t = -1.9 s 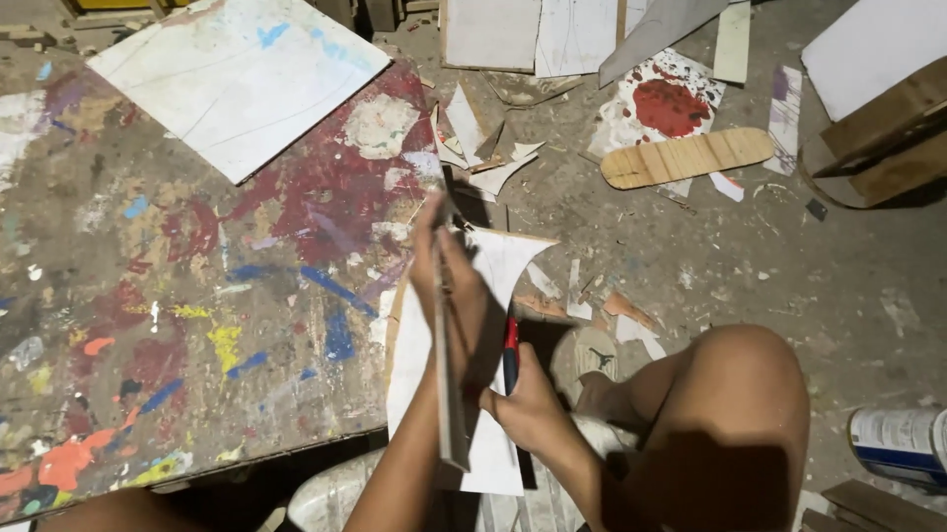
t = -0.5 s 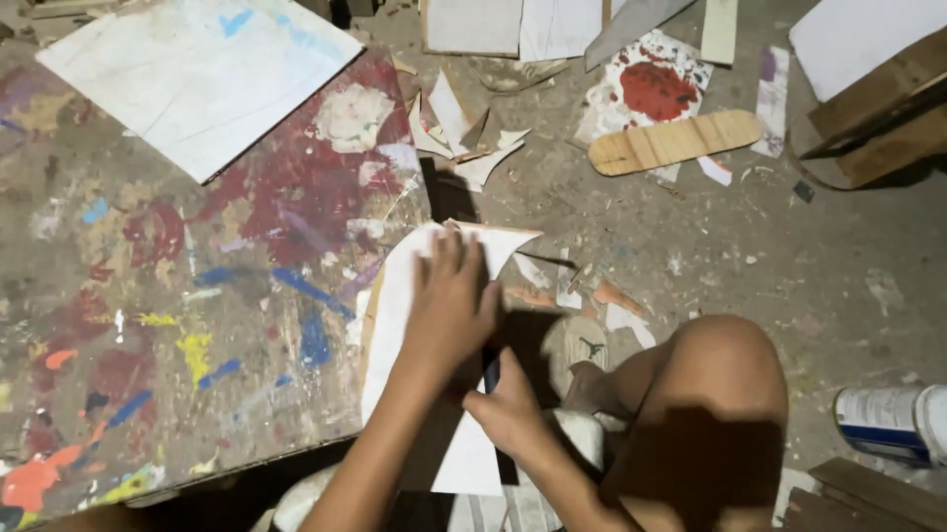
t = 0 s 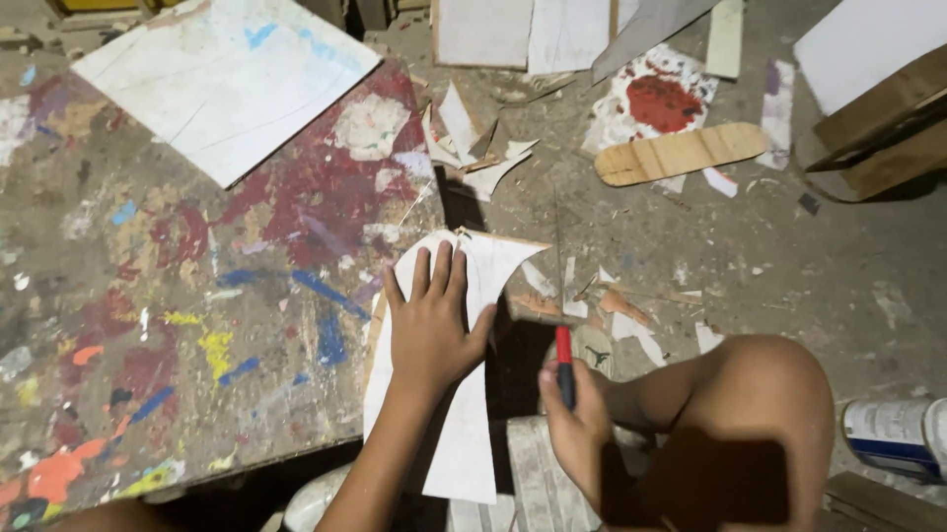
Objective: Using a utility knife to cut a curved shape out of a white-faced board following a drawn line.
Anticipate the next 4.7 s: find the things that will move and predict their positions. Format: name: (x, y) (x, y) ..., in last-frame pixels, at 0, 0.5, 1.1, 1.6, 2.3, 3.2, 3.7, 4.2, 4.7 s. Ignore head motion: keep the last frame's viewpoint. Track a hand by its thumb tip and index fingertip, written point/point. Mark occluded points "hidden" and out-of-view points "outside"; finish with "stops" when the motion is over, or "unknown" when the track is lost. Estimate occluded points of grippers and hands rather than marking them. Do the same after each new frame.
curved white-faced board: (438, 355) (425, 371) (412, 356) stops
red and black handled saw knife: (562, 340) (550, 357) (547, 359) (542, 356) (526, 332) (520, 333) (537, 353) (531, 333) (543, 339)
left hand: (494, 306)/(460, 250) (492, 346)/(470, 273) (487, 331)/(469, 257) (482, 304)/(460, 248) (478, 290)/(457, 246) stops
right hand: (544, 374)/(545, 380) (575, 411)/(561, 358) (569, 407)/(557, 356) (567, 408)/(541, 354) (538, 377)/(524, 331) (538, 378)/(522, 323) (556, 402)/(536, 351) (554, 377)/(535, 328) (561, 388)/(546, 335)

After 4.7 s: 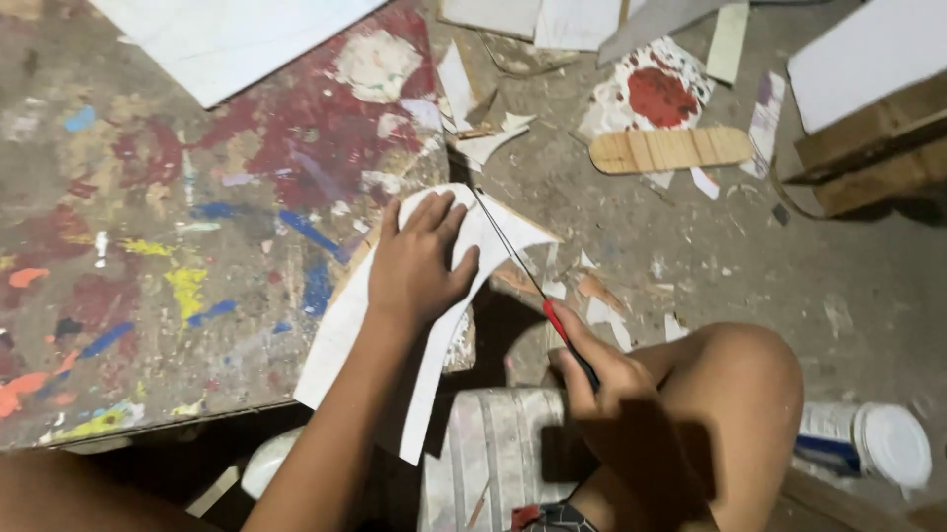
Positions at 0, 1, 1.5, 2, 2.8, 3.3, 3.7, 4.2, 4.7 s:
red and black handled saw knife: (549, 307) (533, 287) (544, 299) (526, 276) (549, 288) (509, 252) (561, 298) (543, 268) (523, 255)
left hand: (475, 251)/(463, 207) (480, 249)/(465, 205) (476, 247)/(463, 201) (478, 250)/(465, 205) (478, 246)/(463, 201) (481, 247)/(466, 207) (478, 247)/(465, 213) (496, 264)/(472, 209) (500, 276)/(459, 210)
right hand: (562, 358)/(552, 304) (537, 335)/(526, 285) (566, 347)/(551, 297) (538, 318)/(530, 270) (567, 329)/(552, 285) (517, 296)/(505, 244) (594, 354)/(577, 294) (567, 313)/(560, 268) (544, 301)/(528, 248)

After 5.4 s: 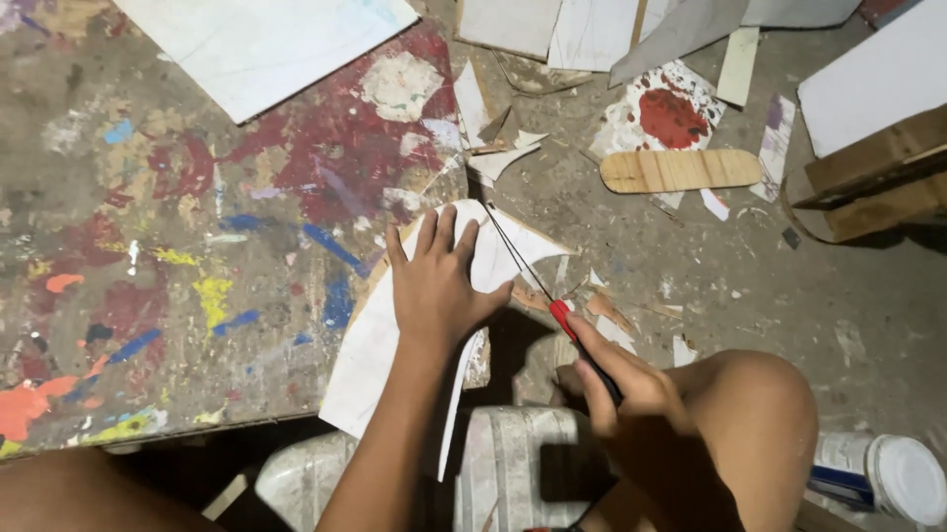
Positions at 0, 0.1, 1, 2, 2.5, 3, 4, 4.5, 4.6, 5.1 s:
curved white-faced board: (429, 330) (428, 328) (430, 324) (430, 326) (429, 326) (428, 326) (430, 324) (434, 324) (432, 317) (437, 301)
red and black handled saw knife: (559, 310) (551, 299) (544, 289) (529, 272) (524, 267) (521, 260) (528, 232) (619, 128) (668, 146) (725, 179)
left hand: (516, 288)/(475, 224) (515, 289)/(475, 225) (517, 280)/(473, 222) (520, 286)/(474, 221) (518, 285)/(473, 222) (516, 285)/(472, 222) (523, 287)/(486, 225) (500, 254)/(484, 217) (481, 246)/(460, 199) (477, 249)/(467, 211)
right hand: (583, 368)/(567, 317) (570, 349)/(558, 299) (560, 341)/(546, 281) (538, 322)/(524, 274) (532, 317)/(515, 266) (531, 311)/(516, 257) (540, 255)/(532, 220) (634, 171)/(644, 125) (683, 200)/(691, 152) (730, 224)/(748, 187)

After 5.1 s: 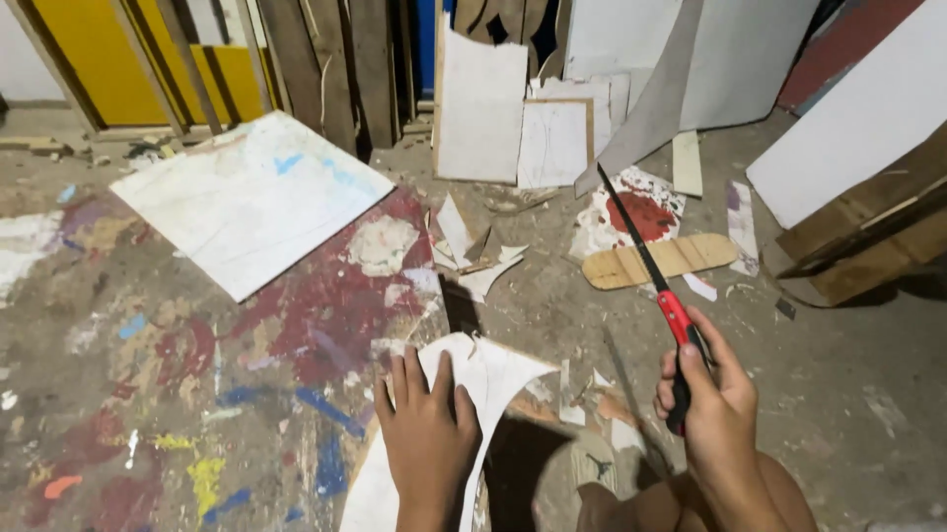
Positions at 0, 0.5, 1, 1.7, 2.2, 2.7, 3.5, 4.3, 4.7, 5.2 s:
curved white-faced board: (425, 451) (426, 462) (412, 477) (410, 484) stops
red and black handled saw knife: (669, 304) (645, 316) (605, 357) (583, 503) (562, 484) (544, 466) (553, 482) (542, 479) (540, 475) (523, 442)
left hand: (459, 391)/(446, 355) (515, 414)/(451, 349) (500, 422)/(442, 344) (500, 428)/(430, 359) (491, 414)/(430, 359) (493, 409)/(437, 358) (505, 434)/(444, 355) stops
right hand: (683, 348)/(693, 308) (662, 361)/(668, 315) (635, 411)/(626, 367) outside/(601, 510) outside/(563, 473) (573, 530)/(552, 457) outside/(549, 473) outside/(539, 471) outside/(541, 468) (542, 498)/(527, 440)

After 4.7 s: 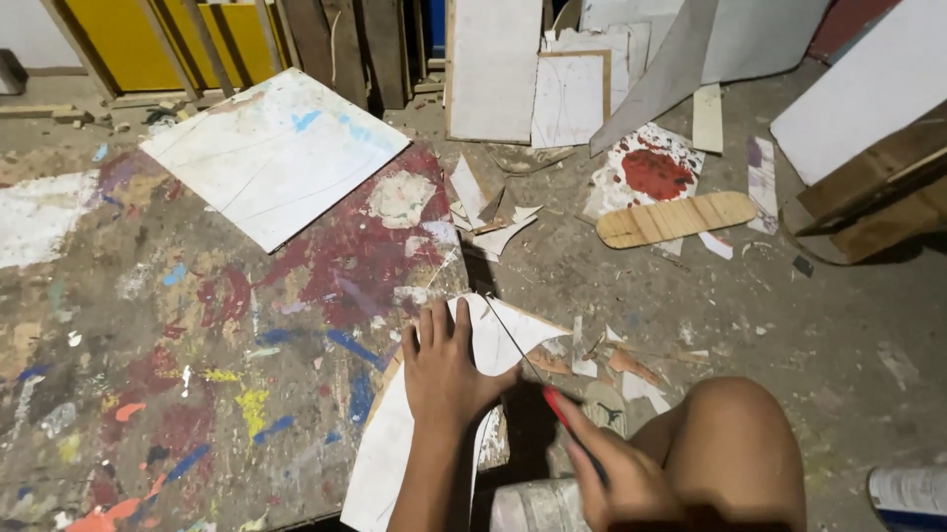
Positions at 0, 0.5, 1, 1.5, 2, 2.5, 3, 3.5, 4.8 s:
red and black handled saw knife: (552, 398) (537, 370) (531, 366) (541, 366) (537, 364) (544, 380) (579, 415) (586, 418) (554, 383)
left hand: (522, 371)/(461, 299) (520, 369)/(461, 297) (527, 358)/(456, 297) stops
right hand: (572, 448)/(553, 392) (553, 418)/(540, 369) (549, 413)/(534, 362) (558, 409)/(541, 362) (558, 409)/(540, 361) (561, 427)/(545, 378) (611, 463)/(580, 412) (627, 469)/(588, 411) (582, 426)/(557, 376)

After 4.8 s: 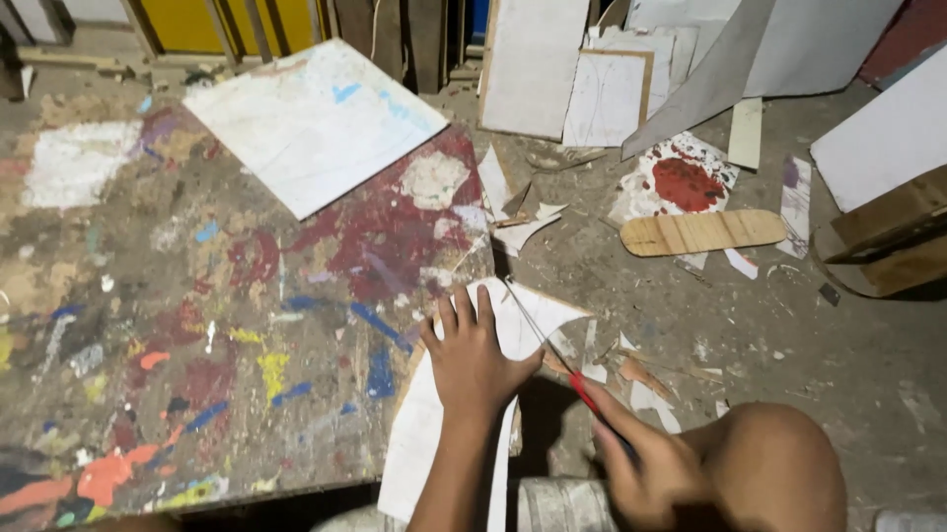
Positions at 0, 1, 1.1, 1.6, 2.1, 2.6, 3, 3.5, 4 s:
red and black handled saw knife: (577, 381) (534, 299) (521, 277) (626, 336) (631, 433) (617, 400) (584, 371) (575, 362) (592, 386)
left hand: (546, 348)/(479, 286) (563, 372)/(501, 299) (560, 371)/(503, 299) (562, 363)/(490, 285) (561, 348)/(480, 286) stops
right hand: (603, 428)/(581, 375) (545, 308)/(533, 290) (529, 286)/(522, 270) (655, 385)/(646, 335) (667, 497)/(644, 437) (653, 450)/(627, 386) (609, 427)/(591, 362) (599, 410)/(580, 358) (621, 446)/(600, 380)

